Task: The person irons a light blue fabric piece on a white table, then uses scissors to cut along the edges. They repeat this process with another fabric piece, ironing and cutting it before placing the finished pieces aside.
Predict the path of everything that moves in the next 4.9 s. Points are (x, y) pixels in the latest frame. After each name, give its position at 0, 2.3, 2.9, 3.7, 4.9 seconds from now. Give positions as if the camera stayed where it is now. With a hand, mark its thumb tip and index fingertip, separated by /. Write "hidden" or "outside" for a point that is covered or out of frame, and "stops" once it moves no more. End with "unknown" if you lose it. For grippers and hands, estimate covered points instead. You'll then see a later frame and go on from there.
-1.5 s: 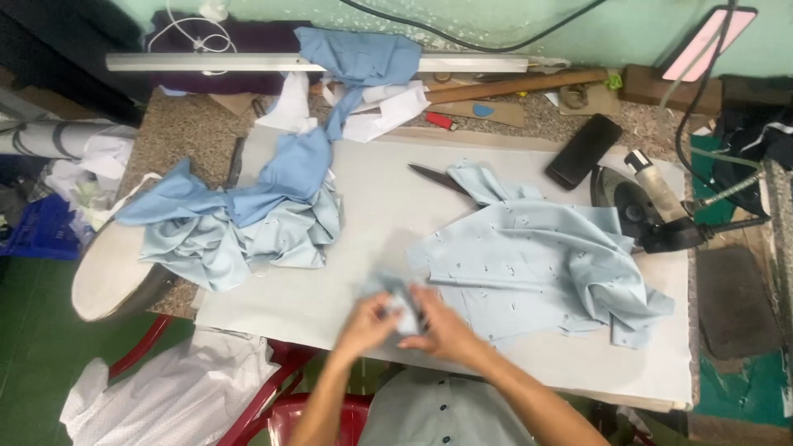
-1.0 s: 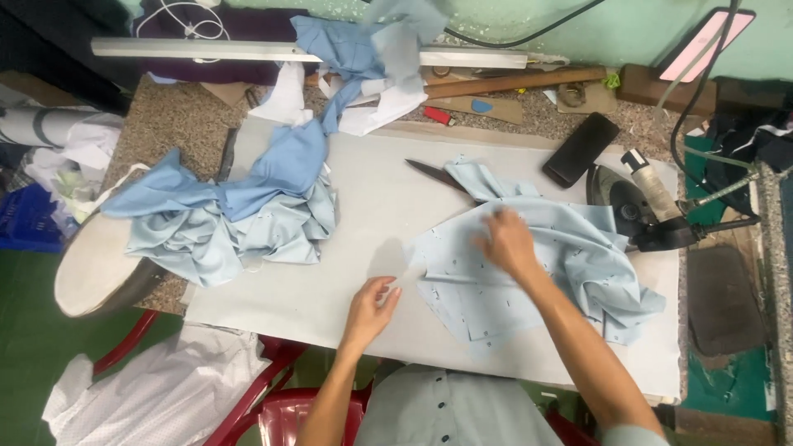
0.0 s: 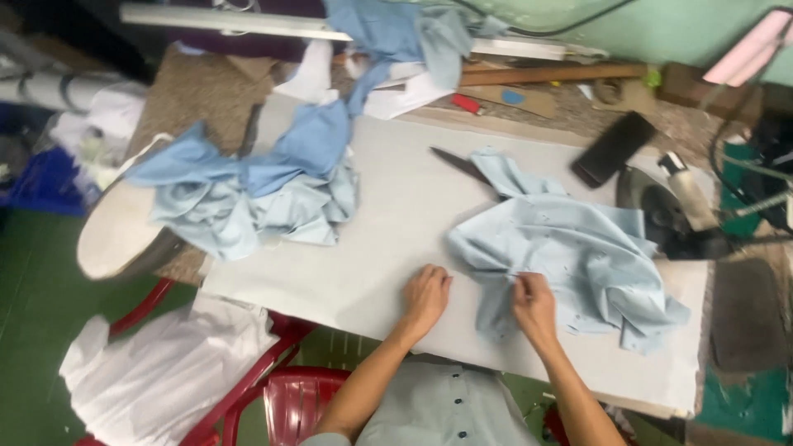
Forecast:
light blue patterned fabric piece: (564, 263) (381, 291) (403, 312) (391, 324) (334, 123)
plain pale blue fabric offcut: hidden (349, 168) (349, 168) (351, 200) (544, 255)
left hand: (449, 280)/(445, 279) (314, 285)/(323, 294) (371, 296)/(352, 288) (386, 331)/(404, 316) (306, 84)/(321, 69)
right hand: (518, 280)/(517, 275) (432, 255)/(440, 237) (465, 333)/(474, 326) (413, 229)/(417, 229) (742, 316)/(746, 320)

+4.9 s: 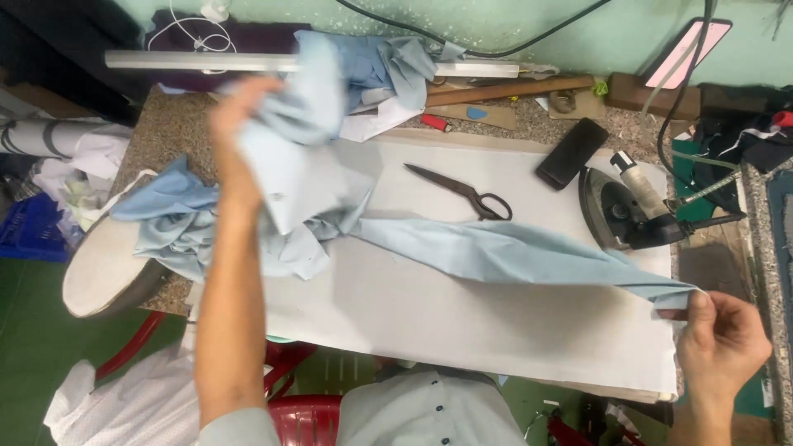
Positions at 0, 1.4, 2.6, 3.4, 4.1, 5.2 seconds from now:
light blue patterned fabric piece: (291, 136) (511, 278) stops
plain pale blue fabric offcut: (508, 251) (456, 259) (438, 285) (501, 275) (428, 301) (428, 301)
light blue patterned fabric strip: hidden (334, 280) (334, 280) (328, 269) (345, 267) (343, 300)
left hand: (274, 111)/(287, 97) (496, 311)/(500, 297) (443, 328)/(427, 293) (290, 308)/(294, 304) (393, 330)/(373, 297) (312, 237)/(318, 254)
right hand: (693, 292)/(698, 296) (595, 290)/(584, 280) (503, 308)/(502, 314) (603, 233)/(612, 230) (424, 266)/(424, 255) (428, 255)/(421, 244)

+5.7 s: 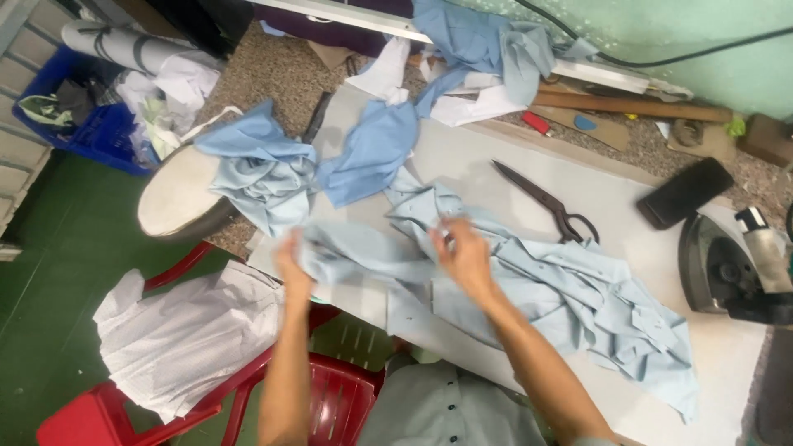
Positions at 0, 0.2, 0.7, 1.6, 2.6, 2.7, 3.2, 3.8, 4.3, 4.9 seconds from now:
light blue patterned shirt panel: hidden hidden hidden hidden hidden hidden (512, 269) (512, 269) (512, 269) (447, 261)
light blue patterned fabric piece: (582, 291) (572, 291) (573, 213) (713, 249) (611, 257) stops
plain pale blue fabric offcut: (477, 304) (477, 304) (487, 300) (510, 292) (462, 299) (422, 301) (427, 359) (508, 21) (522, 69) (522, 69)
long pale blue fabric offcut: hidden hidden hidden hidden hidden hidden hidden (485, 316) (491, 101) (494, 107)
light blue patterned fabric strip: (359, 258) (276, 207) (338, 231) stops
left hand: (297, 238)/(307, 232) (265, 190)/(261, 192) (425, 243)/(417, 193) (478, 236)/(481, 228) (406, 326)/(420, 319) (334, 310)/(346, 315) (422, 351)/(431, 332) (462, 343)/(492, 328) (497, 224)/(494, 182) (371, 218)/(378, 215)
right hand: (433, 232)/(440, 225) (444, 216)/(447, 206) (627, 185)/(616, 180) outside (513, 280)/(519, 248) (515, 288)/(516, 261) (493, 370)/(483, 342) (496, 366)/(506, 376) (540, 322)/(574, 303) (552, 337)/(561, 334)

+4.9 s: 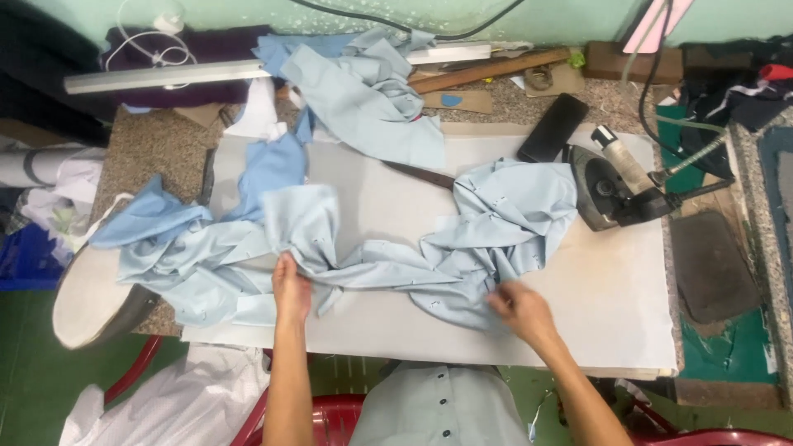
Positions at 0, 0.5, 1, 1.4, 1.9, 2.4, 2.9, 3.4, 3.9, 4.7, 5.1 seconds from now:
light blue patterned shirt panel: (372, 266) (357, 270) (343, 295) (337, 302) (383, 250) (396, 294) (388, 293) (369, 351) (384, 443) (450, 265) (453, 262)
light blue patterned fabric piece: (514, 213) (514, 213) (494, 219) (276, 202) (276, 192) stops
left hand: (289, 252)/(297, 247) (276, 283)/(286, 272) (238, 316)/(245, 309) (267, 324)/(264, 317) (245, 263)/(244, 253) (312, 341)/(289, 338) (503, 335)/(498, 309) outside outside (393, 258)/(377, 237) (349, 317)/(330, 319)
right hand: (485, 300)/(494, 295) (464, 293)/(470, 279) (491, 223)/(496, 215) (306, 261)/(308, 222) (517, 257)/(516, 266) (546, 315)/(547, 305) (523, 310)/(525, 313) outside (429, 429)/(421, 441) (517, 295)/(531, 266) (514, 323)/(525, 294)

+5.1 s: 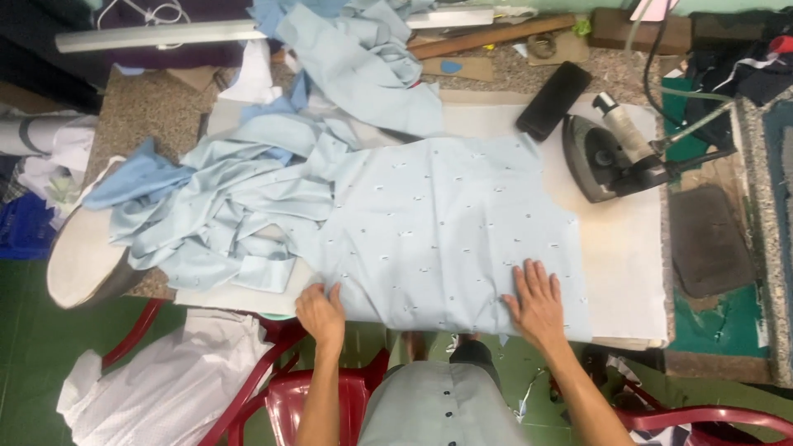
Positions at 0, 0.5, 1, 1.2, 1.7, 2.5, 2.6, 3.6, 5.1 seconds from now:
steam iron: (607, 155) (607, 155) (607, 155) (607, 155) (603, 152) (470, 281) (418, 260) (471, 255) (362, 236)
light blue patterned shirt panel: (446, 238) (450, 255) (447, 279) (450, 280) (430, 279) stops
left hand: (339, 286)/(320, 287) (368, 290)/(360, 273) (404, 322)/(386, 286) (413, 328)/(391, 293) (580, 309)/(561, 272) (306, 250)/(281, 237) (282, 245)/(258, 235) (411, 249)/(392, 220) (324, 269)/(296, 249)
right hand: (502, 294)/(514, 266) (503, 305)/(518, 281) (510, 334)/(526, 301) (534, 334)/(545, 304) (628, 166)/(629, 140) (443, 298)/(454, 274) (389, 273)/(405, 256) (445, 240)/(468, 242) (320, 244)/(342, 232)

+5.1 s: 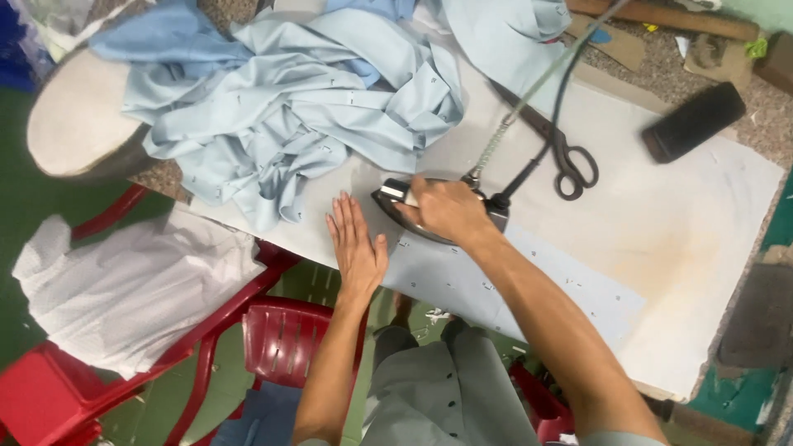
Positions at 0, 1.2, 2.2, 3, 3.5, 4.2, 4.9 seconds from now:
steam iron: (436, 208) (711, 205) (731, 209) stops
large dark scissors: (553, 139) (553, 139) (613, 212) (651, 293) (645, 296) (619, 281) (612, 276)
left hand: (383, 232)/(356, 199) (549, 289)/(519, 264) (640, 300)/(588, 279) (616, 299)/(612, 306) stops
right hand: (397, 209)/(422, 201) (732, 207)/(761, 181) (617, 248)/(615, 210) (690, 315)/(661, 315) (672, 321)/(658, 318) (643, 305)/(628, 299) (635, 301)/(621, 293)

